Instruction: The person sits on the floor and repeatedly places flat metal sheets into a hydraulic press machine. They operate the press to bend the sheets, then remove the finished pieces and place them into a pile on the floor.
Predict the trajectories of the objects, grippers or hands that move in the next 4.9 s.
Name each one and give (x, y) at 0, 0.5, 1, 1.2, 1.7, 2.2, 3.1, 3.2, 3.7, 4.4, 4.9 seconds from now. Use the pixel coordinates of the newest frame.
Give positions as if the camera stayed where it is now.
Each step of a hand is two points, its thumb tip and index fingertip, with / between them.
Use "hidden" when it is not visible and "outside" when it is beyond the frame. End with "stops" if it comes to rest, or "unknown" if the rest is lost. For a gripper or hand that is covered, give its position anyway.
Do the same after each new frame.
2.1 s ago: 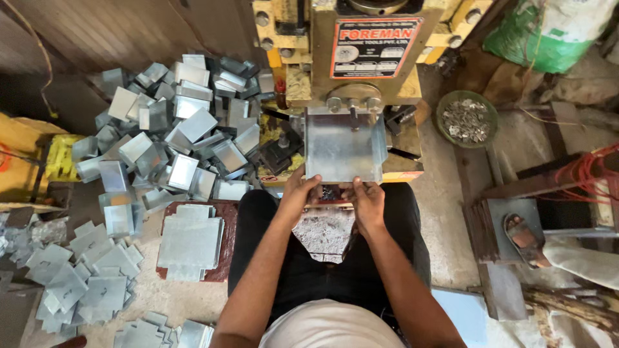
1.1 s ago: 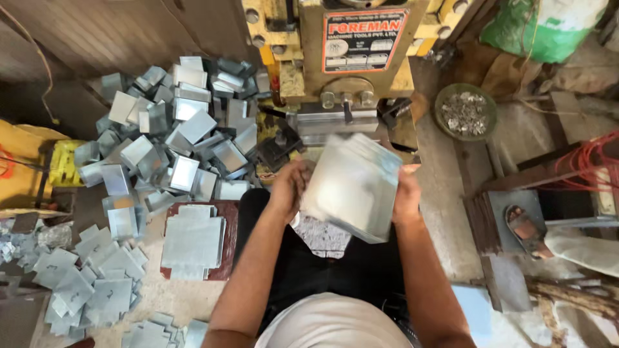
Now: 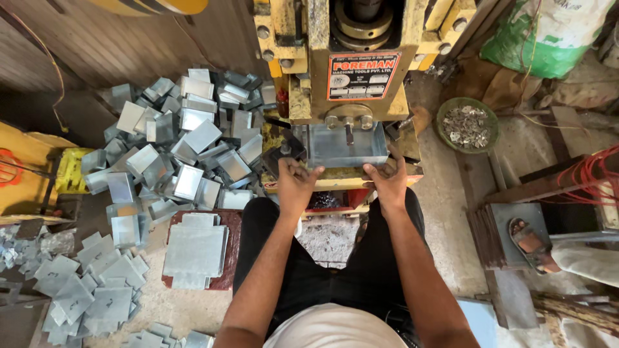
galvanized metal sheet: (347, 145) (357, 155) (293, 206) (178, 153) hidden hidden hidden hidden hidden hidden hidden
galvanized metal sheet: (195, 250) (195, 250) (195, 250) (195, 250) (193, 263) (204, 257) (209, 255) (209, 250) (243, 203) (338, 167) (338, 161)
left hand: (320, 167)/(299, 164) (319, 181)/(314, 167) (278, 225)/(282, 224) (180, 214)/(197, 202) (207, 273)/(174, 280) (218, 292)/(177, 286) (204, 278)/(203, 282) (204, 277)/(199, 274) (229, 256)/(220, 258) (299, 192)/(304, 191) (299, 182)/(306, 176)
right hand: (367, 167)/(389, 147) (394, 169)/(396, 154) (313, 236)/(318, 199) (287, 262)/(276, 242) (278, 265)/(272, 258) (272, 279)/(267, 273) (273, 263)/(267, 258) (274, 261)/(267, 256) (316, 240)/(309, 213) (373, 188)/(374, 171) (378, 175)/(380, 161)

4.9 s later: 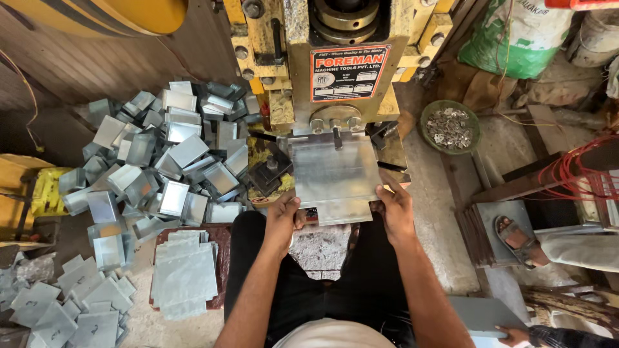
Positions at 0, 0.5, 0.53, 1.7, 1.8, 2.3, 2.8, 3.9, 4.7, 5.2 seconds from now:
galvanized metal sheet: (336, 174) (335, 174) (334, 175) (345, 177) (341, 178) (335, 172) (336, 171) (335, 169) (339, 152) (338, 159)
left hand: (298, 198)/(304, 191) (282, 192)/(300, 195) (281, 192)/(299, 193) (310, 197)/(314, 190) (306, 198)/(311, 195) (296, 198)/(305, 195) (295, 192)/(307, 194) (308, 195)/(315, 192) (335, 193)/(337, 192) (340, 174)/(350, 188)
right hand: (378, 187)/(378, 172) (394, 179)/(374, 172) (396, 178)/(376, 171) (392, 202)/(391, 184) (383, 202)/(380, 186) (379, 200)/(379, 183) (395, 186)/(380, 177) (349, 197)/(348, 194) (355, 194)/(357, 185) (385, 187)/(357, 187)

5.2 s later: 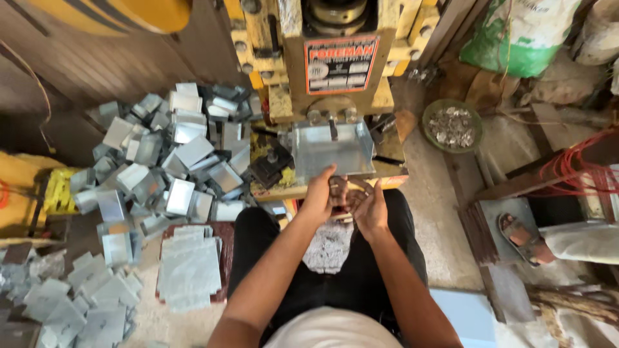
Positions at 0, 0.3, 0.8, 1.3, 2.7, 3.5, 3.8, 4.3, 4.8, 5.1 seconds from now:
galvanized metal sheet: (333, 152) (348, 173) (335, 214) (327, 151) (316, 177) (286, 237) (221, 235) (60, 232) stops
galvanized metal sheet: (190, 268) (190, 268) (190, 268) (190, 268) (190, 268) (190, 268) (190, 268) (192, 269) (193, 265) (177, 284)
left hand: (334, 165)/(344, 179) (340, 189)/(346, 201) (302, 216)/(305, 223) (309, 187)/(293, 162) (301, 175)/(297, 164) (318, 236)/(322, 230) (279, 229)/(280, 225) (191, 294)/(184, 315) (192, 291)/(195, 295) (170, 313)/(173, 315)
right hand: (380, 179)/(352, 180) (390, 187)/(365, 183) (386, 172)/(352, 160) (352, 179)/(366, 150) (377, 169)/(380, 166) (342, 203)/(364, 191) (303, 242)/(306, 217) (308, 246)/(302, 237) (302, 248)/(296, 241) (300, 246)/(293, 238)

